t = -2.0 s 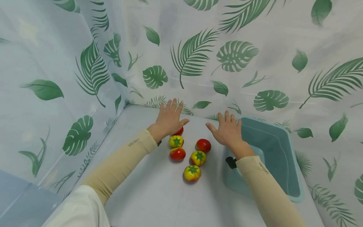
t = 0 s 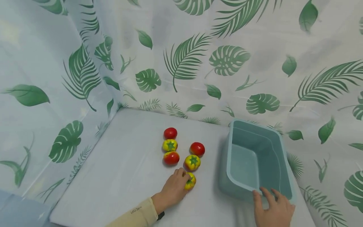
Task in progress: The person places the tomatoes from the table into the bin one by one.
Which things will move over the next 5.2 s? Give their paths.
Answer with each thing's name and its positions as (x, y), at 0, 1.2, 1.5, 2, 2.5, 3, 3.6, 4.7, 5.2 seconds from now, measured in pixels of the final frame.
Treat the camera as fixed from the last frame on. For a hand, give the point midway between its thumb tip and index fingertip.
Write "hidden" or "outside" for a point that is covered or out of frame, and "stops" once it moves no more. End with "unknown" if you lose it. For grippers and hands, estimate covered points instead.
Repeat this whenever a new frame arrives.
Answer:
yellow-red tomato: (189, 181) (175, 134) (179, 121) (193, 121) (223, 134) (246, 150) (251, 180) stops
left hand: (195, 184) (182, 133) (185, 119) (198, 119) (229, 133) (253, 149) (255, 151) (203, 159) (203, 160)
right hand: (266, 189) (261, 191) (260, 191) (259, 188) (259, 187) (260, 189) (259, 187) stops

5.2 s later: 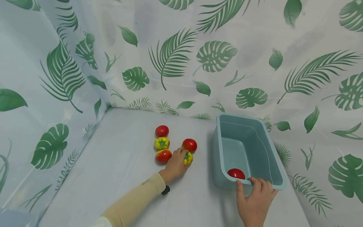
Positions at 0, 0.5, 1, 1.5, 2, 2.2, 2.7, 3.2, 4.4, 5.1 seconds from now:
yellow-red tomato: (187, 158) (191, 134) (195, 121) (216, 129) (245, 143) (247, 146) (243, 142) stops
yellow-red tomato: (163, 156) (163, 156) (163, 156) (163, 156) (163, 156) (163, 156) (163, 156) (163, 156) (166, 158) (169, 162)
left hand: (195, 157) (199, 135) (204, 121) (224, 128) (252, 143) (255, 146) (254, 145) (214, 134) (171, 158) (176, 160)

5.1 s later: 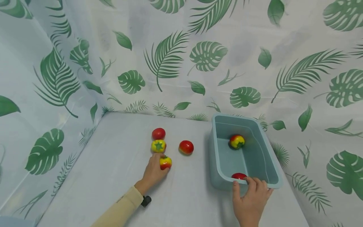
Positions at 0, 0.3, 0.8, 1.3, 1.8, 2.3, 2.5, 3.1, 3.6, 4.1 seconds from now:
yellow-red tomato: (165, 163) (170, 152) (184, 130) (199, 132) (226, 142) (237, 147) (234, 153) (227, 169) stops
left hand: (173, 161) (177, 151) (190, 128) (206, 131) (232, 141) (242, 147) (242, 148) (215, 141) (197, 146) (195, 147)

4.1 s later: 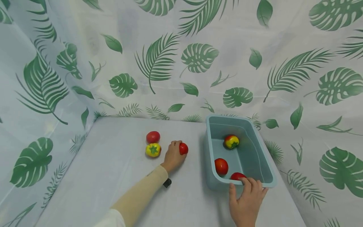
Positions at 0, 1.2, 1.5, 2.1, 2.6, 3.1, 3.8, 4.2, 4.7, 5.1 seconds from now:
red tomato: (182, 149) (216, 142) (230, 149) (233, 166) (220, 160) stops
left hand: (190, 148) (225, 139) (237, 147) (244, 157) (221, 144) (181, 133) (162, 138) (160, 147) (161, 149) (165, 145)

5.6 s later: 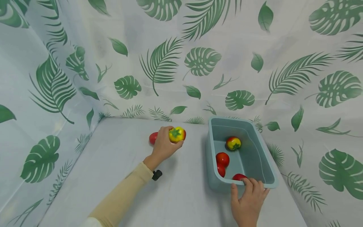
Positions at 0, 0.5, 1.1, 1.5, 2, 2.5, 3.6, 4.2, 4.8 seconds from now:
yellow-red tomato: (177, 135) (209, 133) (233, 147) (239, 154) (227, 176) stops
red tomato: (153, 138) (153, 138) (153, 138) (153, 138) (153, 138) (153, 138) (158, 138) (157, 128) (163, 119)
left hand: (185, 134) (216, 133) (239, 146) (245, 154) (231, 145) (191, 131) (166, 138) (164, 128) (171, 118)

